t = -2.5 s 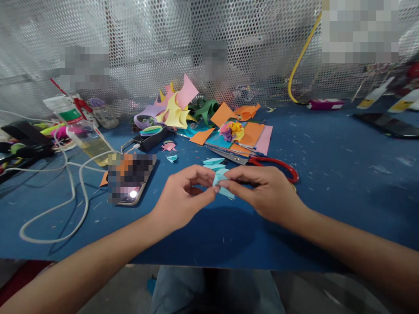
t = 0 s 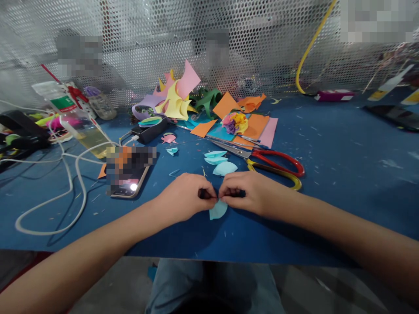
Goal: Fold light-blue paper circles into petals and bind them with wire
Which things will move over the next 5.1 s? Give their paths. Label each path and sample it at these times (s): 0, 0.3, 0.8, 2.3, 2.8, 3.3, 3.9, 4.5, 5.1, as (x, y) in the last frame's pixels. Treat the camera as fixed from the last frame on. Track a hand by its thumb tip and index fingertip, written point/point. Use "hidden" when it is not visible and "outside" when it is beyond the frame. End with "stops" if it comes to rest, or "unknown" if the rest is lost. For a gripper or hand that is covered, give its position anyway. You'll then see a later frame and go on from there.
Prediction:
light-blue paper petal: (218, 208) (218, 209) (219, 209) (221, 182) (223, 178) (225, 177) (224, 186) stops
left hand: (217, 200)/(216, 203) (216, 201)/(218, 206) (215, 203)/(215, 207) (220, 184)/(224, 185) (221, 184)/(224, 182) (222, 179)/(222, 176) (221, 182)/(226, 179) (223, 184)/(229, 180) (226, 187)/(224, 185)
right hand: (224, 198)/(221, 201) (224, 200)/(222, 205) (233, 200)/(232, 207) (229, 184)/(225, 187) (232, 177)/(227, 180) (233, 171)/(235, 175) (231, 184)/(233, 189) (231, 184)/(233, 189) (233, 187)/(232, 191)

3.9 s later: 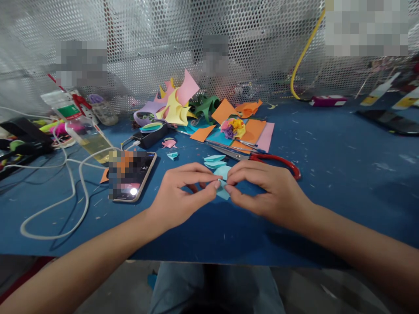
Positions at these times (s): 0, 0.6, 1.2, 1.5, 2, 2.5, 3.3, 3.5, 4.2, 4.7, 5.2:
light-blue paper petal: (223, 189) (223, 190) (223, 191) (225, 186) (222, 190) (225, 191) (220, 185) (218, 187) (220, 186) (222, 185) (223, 180)
left hand: (220, 185)/(224, 182) (221, 187)/(227, 183) (224, 190)/(222, 189) (222, 186)/(222, 182) (223, 194)/(207, 192) (222, 191)/(224, 193) (219, 186)/(221, 181) (217, 190)/(218, 184) (226, 207)/(216, 200) (223, 185)/(210, 178) (219, 179)/(211, 170)
right hand: (229, 187)/(231, 192) (229, 187)/(230, 192) (230, 190)/(230, 193) (231, 185)/(229, 189) (226, 191)/(223, 196) (226, 184)/(223, 190) (226, 185)/(223, 188) (223, 188)/(221, 192) (223, 199)/(223, 211) (224, 193)/(216, 184) (225, 189)/(221, 182)

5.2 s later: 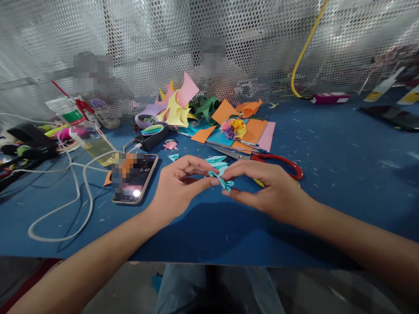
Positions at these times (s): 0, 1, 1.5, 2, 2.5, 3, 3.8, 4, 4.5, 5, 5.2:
light-blue paper petal: (223, 181) (172, 154) stops
light-blue paper petal: (223, 173) (223, 173) (224, 176) (219, 171) (223, 174) (224, 181) (221, 170) (222, 176) (221, 209) (221, 212) (222, 212)
left hand: (219, 181)/(211, 171) (170, 148)/(179, 150) (222, 170)/(217, 170) (220, 173)/(218, 160) (223, 174)/(221, 170) (227, 174)/(221, 160) (219, 175)/(219, 174) (219, 176)/(221, 172) (221, 198)/(222, 201) (219, 201)/(223, 206) (219, 201)/(222, 206)
right hand: (225, 190)/(221, 183) (224, 176)/(219, 176) (230, 177)/(222, 167) (223, 176)/(219, 161) (221, 177)/(219, 168) (225, 169)/(225, 173) (225, 168)/(225, 166) (225, 176)/(224, 176) (224, 194)/(223, 197) (229, 200)/(223, 202) (230, 201)/(224, 204)

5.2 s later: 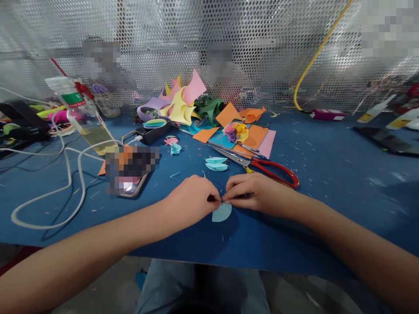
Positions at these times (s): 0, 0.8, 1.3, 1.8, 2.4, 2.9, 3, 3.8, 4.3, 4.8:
light-blue paper petal: (222, 212) (222, 211) (223, 210) (223, 211) (224, 209) (222, 206) (223, 199) (226, 182) stops
left hand: (217, 201)/(220, 207) (217, 201)/(219, 208) (215, 202)/(215, 210) (213, 203)/(214, 211) (212, 205)/(208, 213) (221, 197)/(219, 196) (222, 191)/(221, 191) (225, 179)/(227, 179) (223, 181)/(226, 183) (225, 180)/(228, 178)
right hand: (228, 202)/(222, 205) (230, 200)/(228, 205) (232, 203)/(231, 209) (231, 206)/(224, 208) (236, 199)/(235, 205) (230, 196)/(229, 196) (230, 191)/(229, 191) (232, 176)/(231, 171) (232, 181)/(230, 178) (237, 176)/(235, 177)

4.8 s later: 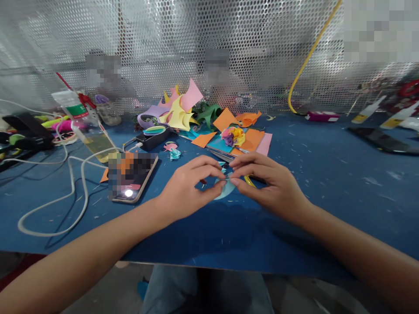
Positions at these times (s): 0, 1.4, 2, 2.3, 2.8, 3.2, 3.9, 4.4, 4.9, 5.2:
left hand: (222, 184)/(225, 181) (225, 185)/(229, 188) (225, 183)/(230, 187) (225, 182)/(227, 179) (225, 183)/(231, 182) (226, 184)/(230, 182) (227, 182)/(232, 179) (227, 188)/(227, 188) (229, 195)/(221, 196) (229, 190)/(220, 191)
right hand: (234, 180)/(232, 181) (232, 185)/(224, 185) (234, 181)/(228, 185) (234, 178)/(233, 180) (232, 183)/(231, 184) (232, 183)/(231, 185) (234, 180)/(232, 182) (231, 186)/(227, 186) (229, 193)/(225, 194) (227, 189)/(226, 192)

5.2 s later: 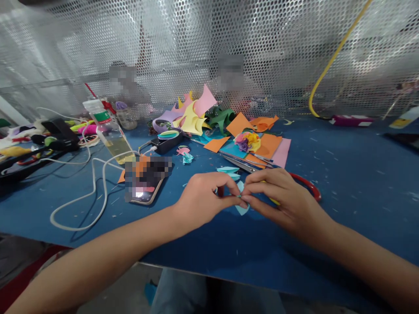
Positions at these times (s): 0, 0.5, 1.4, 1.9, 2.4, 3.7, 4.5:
light-blue paper petal: (242, 200) (246, 193) (238, 218) stops
left hand: (246, 197)/(237, 198) (242, 182)/(239, 182) (237, 217)/(235, 214) (237, 217)/(235, 212) (238, 217)/(235, 213) (237, 216)/(235, 217) (235, 204)/(237, 208)
right hand: (245, 197)/(243, 199) (256, 187)/(254, 189) (241, 207)/(239, 208) (242, 208)/(237, 209) (245, 209)/(238, 213) (249, 209)/(247, 213) (246, 206)/(246, 209)

